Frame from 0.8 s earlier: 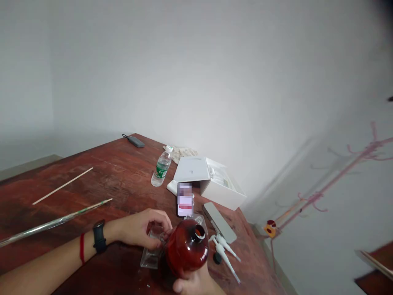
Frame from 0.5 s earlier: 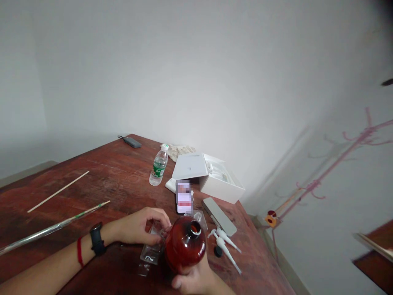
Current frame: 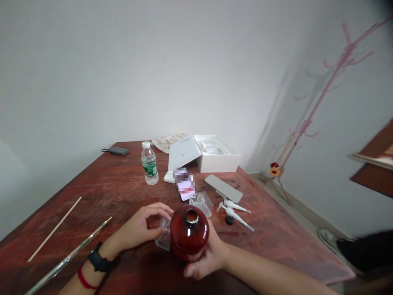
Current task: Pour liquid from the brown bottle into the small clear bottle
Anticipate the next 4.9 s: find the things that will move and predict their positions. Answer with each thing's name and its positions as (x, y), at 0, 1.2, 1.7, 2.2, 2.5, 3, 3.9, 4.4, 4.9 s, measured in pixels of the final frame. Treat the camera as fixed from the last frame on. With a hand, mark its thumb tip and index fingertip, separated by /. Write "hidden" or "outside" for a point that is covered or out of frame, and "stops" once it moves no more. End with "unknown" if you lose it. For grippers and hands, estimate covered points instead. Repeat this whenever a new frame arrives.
brown bottle: (189, 233) (189, 216) (186, 218) (184, 220) (183, 221) (183, 220) (182, 222) stops
small clear square bottle: (164, 235) (157, 214) (158, 216) (159, 219) (158, 220) (159, 220) (158, 224) stops
left hand: (170, 232)/(171, 225) (155, 206)/(155, 203) (158, 208)/(158, 206) (162, 213)/(163, 209) (163, 213)/(163, 209) stops
right hand: outside/(177, 216) (181, 244)/(183, 198) (176, 250)/(178, 203) (176, 254)/(176, 203) (176, 255)/(176, 204) (175, 257)/(176, 203) (175, 261)/(175, 204) stops

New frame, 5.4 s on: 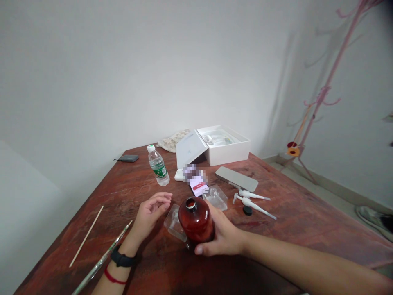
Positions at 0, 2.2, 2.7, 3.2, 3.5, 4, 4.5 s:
brown bottle: (196, 221) hidden hidden (194, 213) (208, 223) (223, 238) (221, 231)

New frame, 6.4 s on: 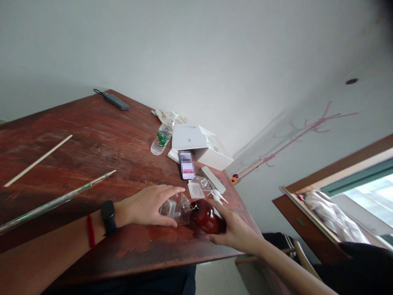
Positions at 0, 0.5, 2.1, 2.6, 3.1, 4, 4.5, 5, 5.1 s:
right hand: (207, 239)/(201, 202) (211, 237)/(203, 201) (215, 233)/(204, 199) stops

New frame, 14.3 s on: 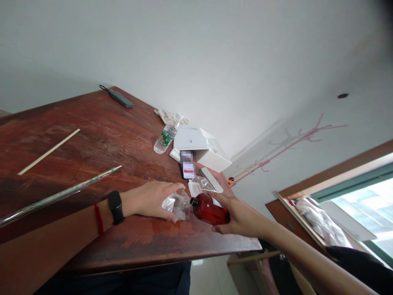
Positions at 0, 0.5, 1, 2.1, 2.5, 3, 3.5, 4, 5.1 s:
brown bottle: (210, 210) (210, 210) (210, 210) (210, 210) (210, 210) (210, 209) (210, 209) (206, 212) (235, 219)
small clear square bottle: (177, 204) (176, 204) (177, 204) (176, 205) (176, 205) (176, 204) (176, 205) (175, 205) (161, 178)
left hand: (174, 224)/(184, 191) (174, 224)/(184, 192) (174, 224)/(184, 192) (173, 223)/(184, 191) (173, 223)/(184, 191) (173, 223)/(183, 189) (173, 222)/(184, 189) (171, 222)/(182, 191) (161, 184)/(158, 167)
right hand: (218, 230)/(204, 201) (218, 229)/(203, 197) (217, 230)/(203, 198) (217, 230)/(203, 199) (218, 230)/(204, 200) (218, 230)/(205, 200) (217, 229)/(203, 199) (208, 232)/(201, 197) (224, 218)/(240, 211)

